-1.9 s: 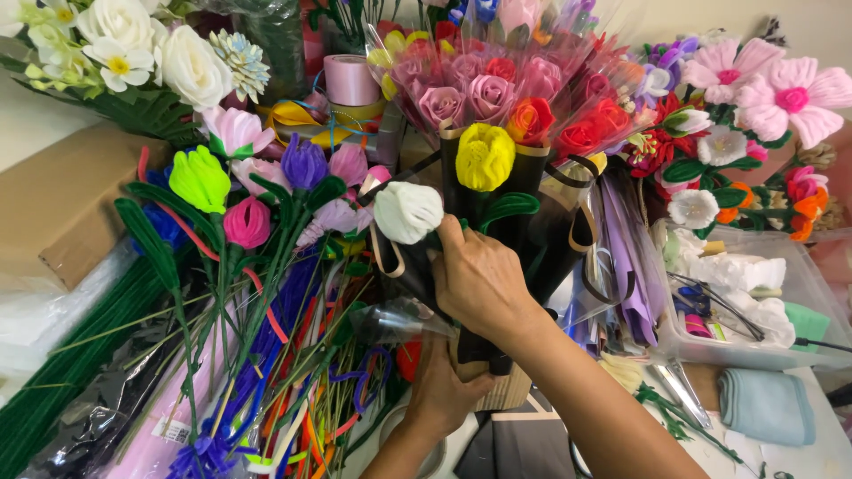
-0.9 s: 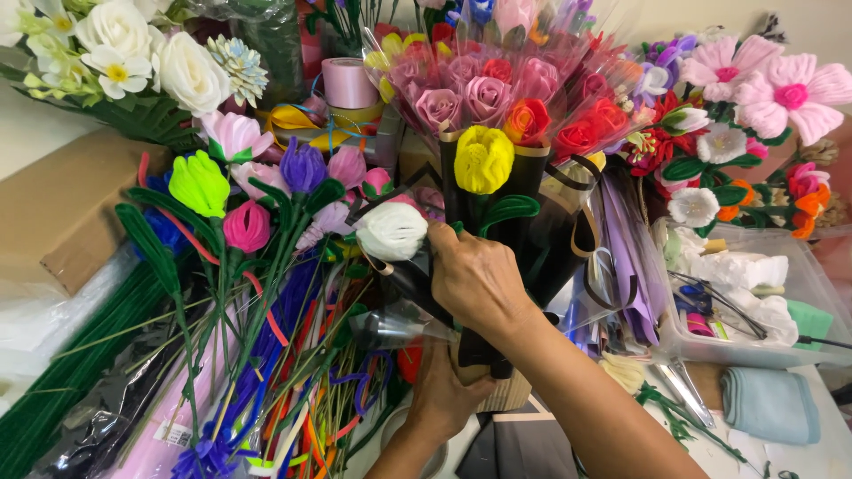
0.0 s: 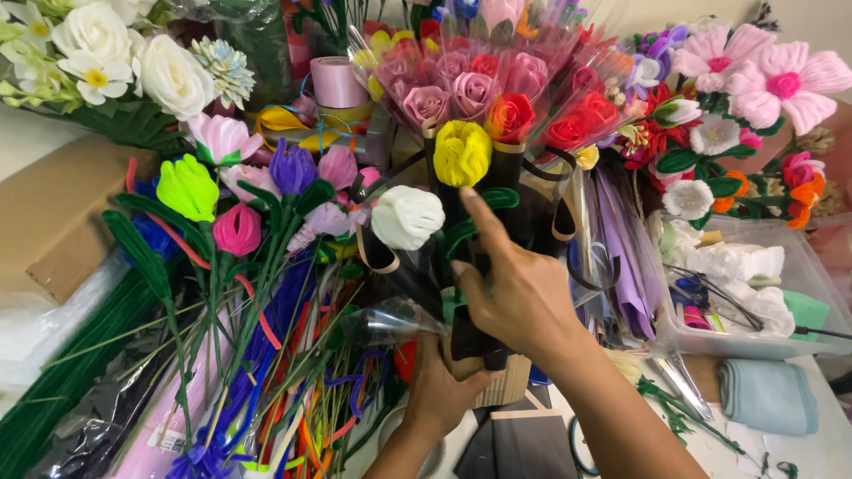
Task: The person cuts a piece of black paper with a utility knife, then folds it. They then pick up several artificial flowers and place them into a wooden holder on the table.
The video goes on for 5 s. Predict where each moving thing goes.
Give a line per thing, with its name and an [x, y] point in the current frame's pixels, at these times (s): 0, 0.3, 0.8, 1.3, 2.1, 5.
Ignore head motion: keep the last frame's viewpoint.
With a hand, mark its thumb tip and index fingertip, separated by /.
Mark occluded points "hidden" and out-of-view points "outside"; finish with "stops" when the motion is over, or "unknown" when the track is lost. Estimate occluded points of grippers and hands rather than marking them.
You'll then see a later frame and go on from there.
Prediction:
white pipe-cleaner tulip: [407, 218] [408, 218] [372, 245] [396, 235] [403, 231] [403, 231]
left hand: [498, 369]/[428, 302] [494, 369]/[448, 316] [496, 373]/[449, 309] [494, 374]/[443, 305] [490, 377]/[435, 323] [297, 306]/[251, 257]
right hand: [460, 267]/[469, 194] [466, 272]/[469, 262] [440, 270]/[456, 294] [444, 268]/[469, 285] [631, 339]/[621, 318] [675, 416]/[681, 412]

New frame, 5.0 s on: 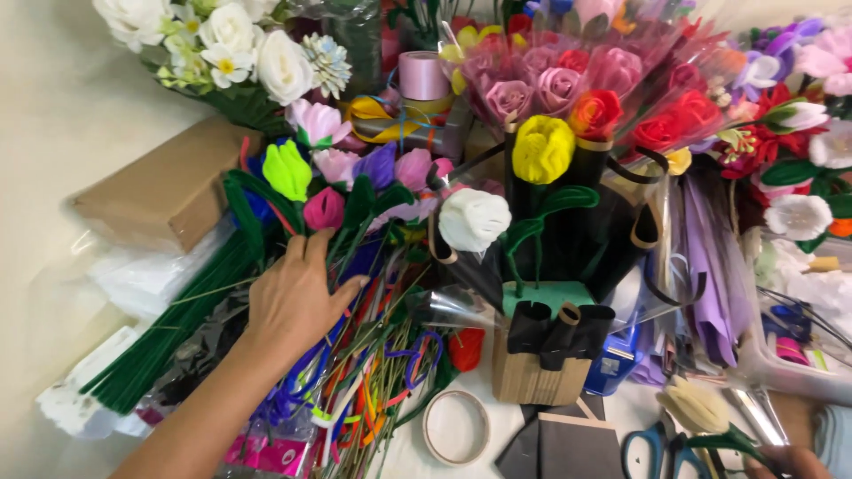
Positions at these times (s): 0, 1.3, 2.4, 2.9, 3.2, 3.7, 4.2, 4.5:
bunch of purple, lime and pink tulips: [326, 196] [323, 195] [323, 195] [323, 195] [322, 196] [360, 204] [324, 178] [330, 161]
orange-red pipe-cleaner tulip: [465, 347] [465, 347] [376, 252] [383, 263] stops
left hand: [364, 280]/[329, 232] [429, 412]/[430, 393] [301, 339]/[328, 310] [348, 289]/[308, 232] [305, 265]/[302, 217] [331, 279]/[356, 227] [287, 253]/[283, 191] [284, 238]/[280, 175]
right hand: [746, 457]/[755, 455] [499, 470]/[486, 440] [479, 458]/[482, 444] [482, 458]/[482, 443] [481, 458]/[484, 442] [479, 456]/[480, 440] stops

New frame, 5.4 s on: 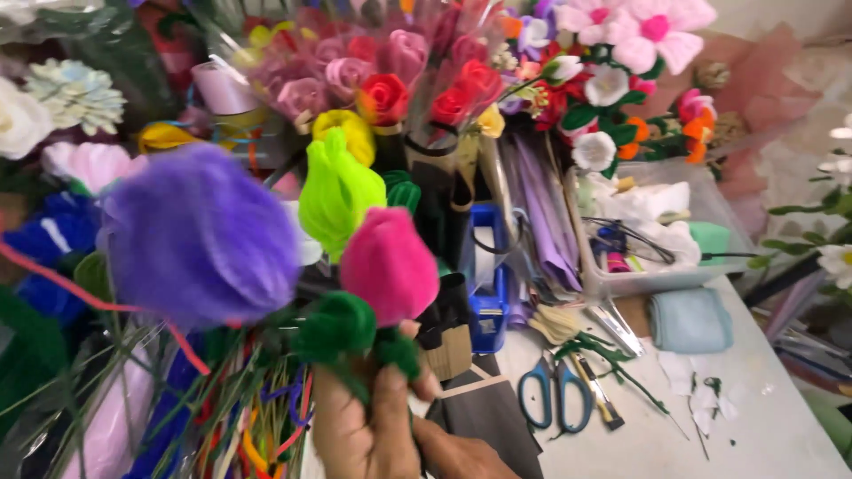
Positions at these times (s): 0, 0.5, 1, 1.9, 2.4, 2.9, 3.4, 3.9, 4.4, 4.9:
bunch of purple, lime and pink tulips: [313, 246] [478, 242] [486, 256] [576, 243] [623, 219] [751, 75] [724, 90] [656, 139] [598, 162] [582, 177]
left hand: [391, 364]/[365, 307] [518, 337]/[510, 295] [543, 345]/[533, 293] [567, 337]/[582, 309] [582, 340]/[575, 274] [531, 339]/[545, 311] [509, 350]/[525, 326] [489, 362]/[504, 342] [460, 377]/[475, 357] [370, 471]/[393, 435]
right hand: [409, 472]/[394, 406] [516, 407]/[489, 392] [523, 392]/[517, 395] [536, 387]/[535, 391] [563, 362]/[557, 351] [648, 209]/[650, 208] [632, 216]/[636, 214] [611, 248]/[608, 243] [604, 261]/[625, 263] [609, 251]/[625, 255]

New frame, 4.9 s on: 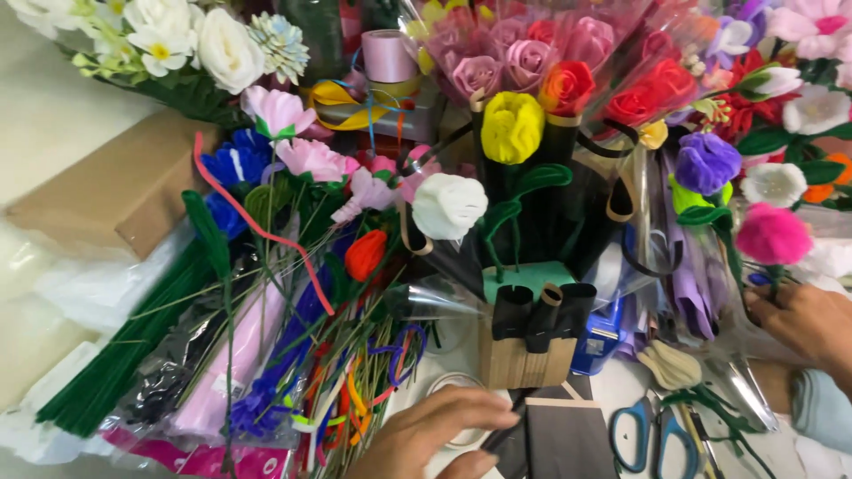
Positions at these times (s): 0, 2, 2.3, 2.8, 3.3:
bunch of purple, lime and pink tulips: [727, 206] [703, 186] stops
blue pipe-cleaner tulip: [225, 214] [266, 337] [537, 360] outside [784, 188]
left hand: [490, 444]/[512, 418] [260, 355]/[241, 307] [547, 406]/[453, 338] [461, 435]/[446, 335] [228, 324]/[198, 263]
right hand: [747, 296]/[765, 306] [663, 400]/[647, 371] [521, 444]/[507, 451] outside [742, 289]/[758, 306]

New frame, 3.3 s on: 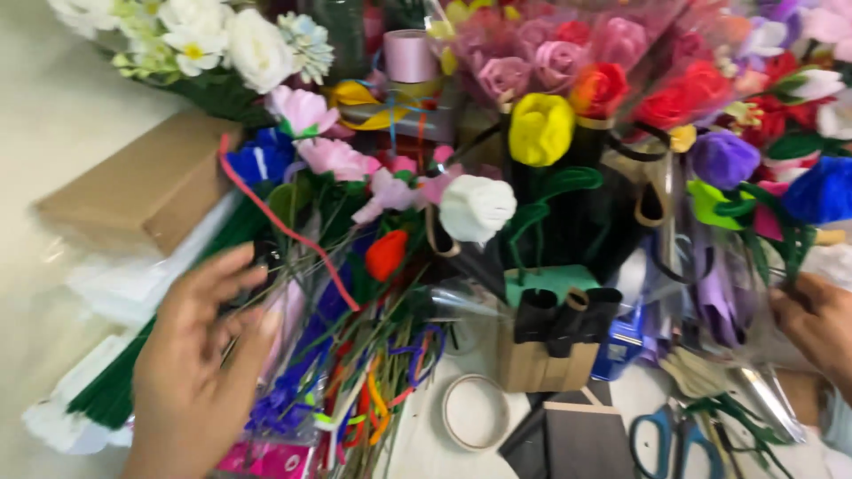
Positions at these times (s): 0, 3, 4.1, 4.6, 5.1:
blue pipe-cleaner tulip: [819, 193] [783, 210] [772, 206] stops
orange-red pipe-cleaner tulip: [386, 255] [386, 261] [453, 371] outside [804, 249]
left hand: [273, 320]/[245, 260] [366, 323]/[335, 304] [453, 420]/[484, 437] [559, 387]/[554, 367] [392, 333]/[397, 314]
right hand: [773, 295]/[790, 313] [766, 290]/[793, 325] [720, 364]/[714, 333] outside/[792, 415] [766, 312]/[783, 334]

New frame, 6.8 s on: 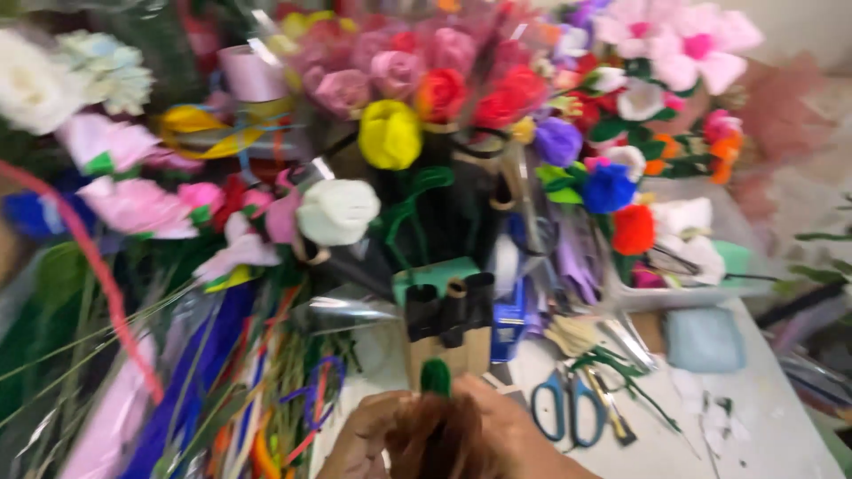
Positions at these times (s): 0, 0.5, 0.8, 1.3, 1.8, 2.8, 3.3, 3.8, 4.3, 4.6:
brown pipe-cleaner tulip: [437, 436] [730, 205] [668, 233] [638, 275] stops
wooden holder with black paper cones: [443, 306] [443, 306] [443, 306] [443, 306] [447, 299] [463, 291] [463, 288] stops
cluster of small pink and red flowers: [253, 220] [253, 220] [253, 220] [253, 220] [266, 217] [240, 193] [249, 206] [220, 193] [220, 197] [228, 199]
left hand: [426, 446]/[420, 405] [357, 418]/[353, 377] [312, 395]/[309, 362] [287, 408]/[277, 361] [315, 339]/[317, 319] [276, 306]/[300, 234] [358, 330]/[321, 254] [284, 297]/[259, 237] [277, 273]/[284, 245] [310, 312]/[289, 239]
right hand: [432, 462]/[408, 418] [672, 245]/[680, 242] [636, 270]/[653, 283] [618, 325]/[608, 305] [386, 327]/[376, 298] [424, 297]/[406, 261] [418, 294]/[406, 260] stops

